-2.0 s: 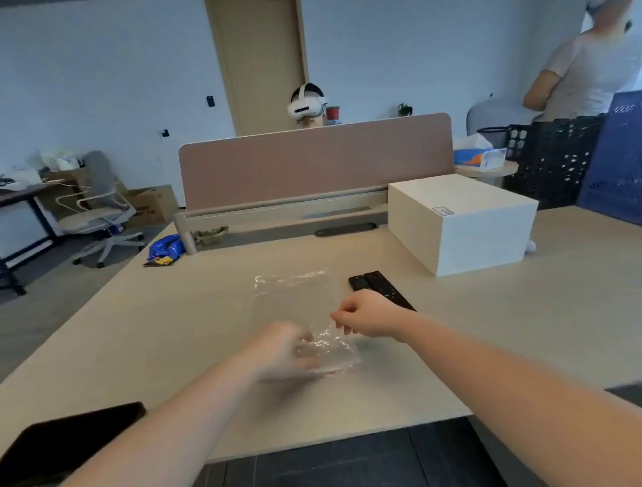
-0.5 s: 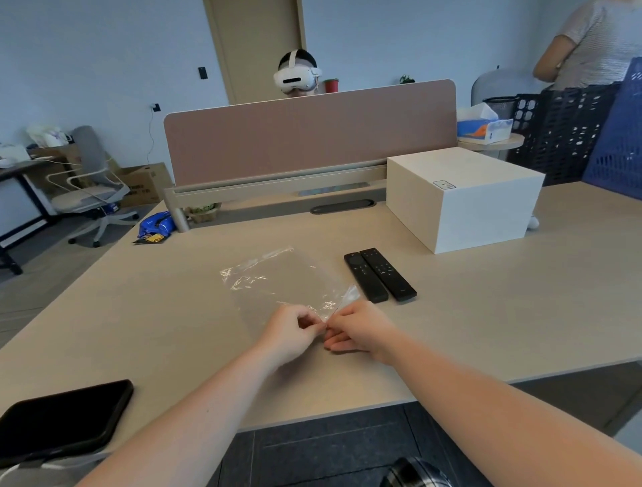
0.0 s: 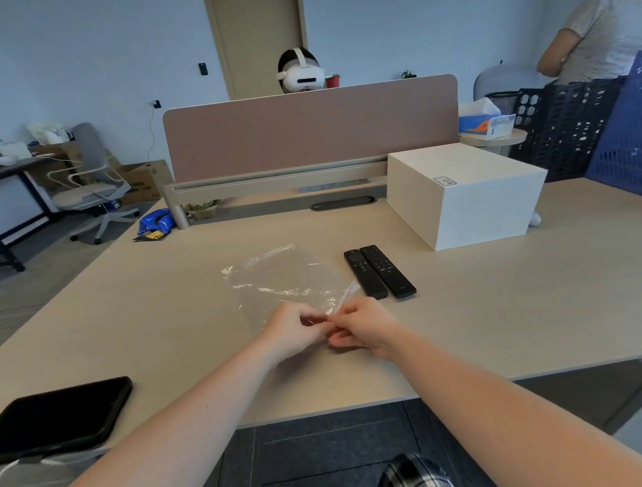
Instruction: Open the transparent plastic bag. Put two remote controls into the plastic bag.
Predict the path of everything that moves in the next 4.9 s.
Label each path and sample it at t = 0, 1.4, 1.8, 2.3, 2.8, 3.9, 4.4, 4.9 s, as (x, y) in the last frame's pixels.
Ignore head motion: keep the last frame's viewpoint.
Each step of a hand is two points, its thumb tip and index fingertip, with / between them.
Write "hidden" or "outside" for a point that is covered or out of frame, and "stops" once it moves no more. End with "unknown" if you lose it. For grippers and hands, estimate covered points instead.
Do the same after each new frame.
transparent plastic zip bag: (288, 291) (294, 284) (295, 284) (278, 287) (277, 286) (276, 274) (272, 276) (270, 273)
shorter black remote control: (365, 274) (365, 274) (365, 274) (365, 274) (358, 269) (313, 286) (281, 285) (266, 272)
left hand: (338, 324)/(337, 324) (303, 303)/(310, 307) (257, 307)/(281, 254) (253, 308)/(264, 292) (271, 311)/(271, 325) (268, 284)/(271, 289) (275, 286)/(279, 292) (273, 292)/(278, 298)
right hand: (329, 317)/(327, 325) (338, 315)/(337, 323) (344, 312)/(340, 320) (370, 295)/(377, 287) (363, 288)/(377, 292) (335, 294)/(331, 282) (299, 305)/(307, 310) (302, 304)/(288, 296)

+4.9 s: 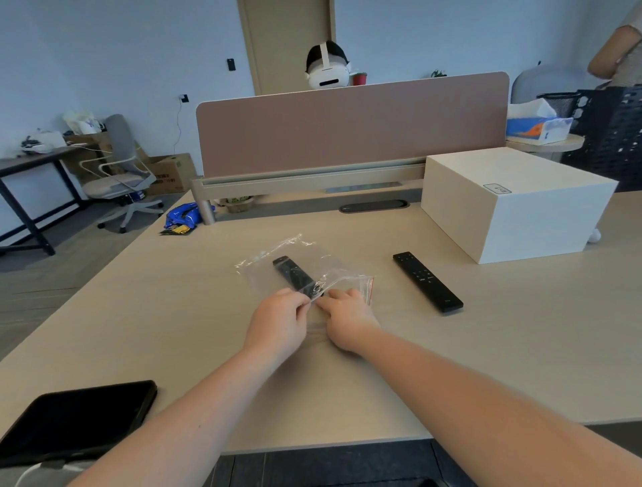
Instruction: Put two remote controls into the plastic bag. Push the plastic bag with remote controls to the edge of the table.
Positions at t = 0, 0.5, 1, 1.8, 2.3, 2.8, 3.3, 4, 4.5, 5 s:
longer black remote control: (427, 281) (426, 281) (419, 266) (358, 295) (328, 279) (317, 273) stops
left hand: (306, 301)/(310, 307) (307, 298)/(311, 305) (300, 301)/(300, 303) (298, 306)/(314, 282) (291, 313)/(311, 290) (307, 318)/(313, 305) (276, 340)/(281, 340) (275, 339)/(276, 342) (276, 333)/(273, 339) (273, 332)/(272, 340)
right hand: (334, 314)/(318, 303) (428, 306)/(445, 283) (445, 293)/(447, 272) (371, 312)/(372, 306) (342, 301)/(349, 302) (356, 301)/(345, 291) (386, 301)/(381, 298) (323, 339)/(324, 332) (302, 335)/(304, 342) (288, 325)/(296, 336)

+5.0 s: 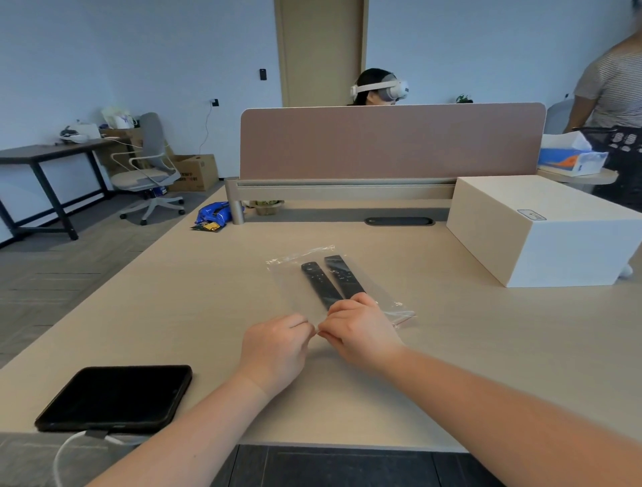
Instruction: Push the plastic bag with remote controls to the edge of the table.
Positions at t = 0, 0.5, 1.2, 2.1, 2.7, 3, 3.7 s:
transparent plastic zip bag: (330, 291) (331, 291) (335, 296) (340, 299) (342, 302) (347, 296) (419, 263)
shorter black remote control: (322, 285) (322, 285) (322, 285) (322, 285) (322, 285) (340, 286) (421, 254)
longer black remote control: (345, 278) (345, 278) (345, 278) (345, 278) (345, 278) (361, 283) (440, 252)
left hand: (307, 331)/(304, 339) (310, 336)/(301, 345) (305, 339)/(291, 354) (310, 354)/(298, 365) (319, 311)/(313, 299) (344, 310)/(339, 289) (421, 273)/(419, 260)
right hand: (321, 327)/(328, 339) (345, 334)/(339, 340) (425, 321)/(411, 329) (428, 321)/(427, 322) (410, 296)/(406, 283) (383, 296)/(379, 274) (471, 268)/(461, 265)

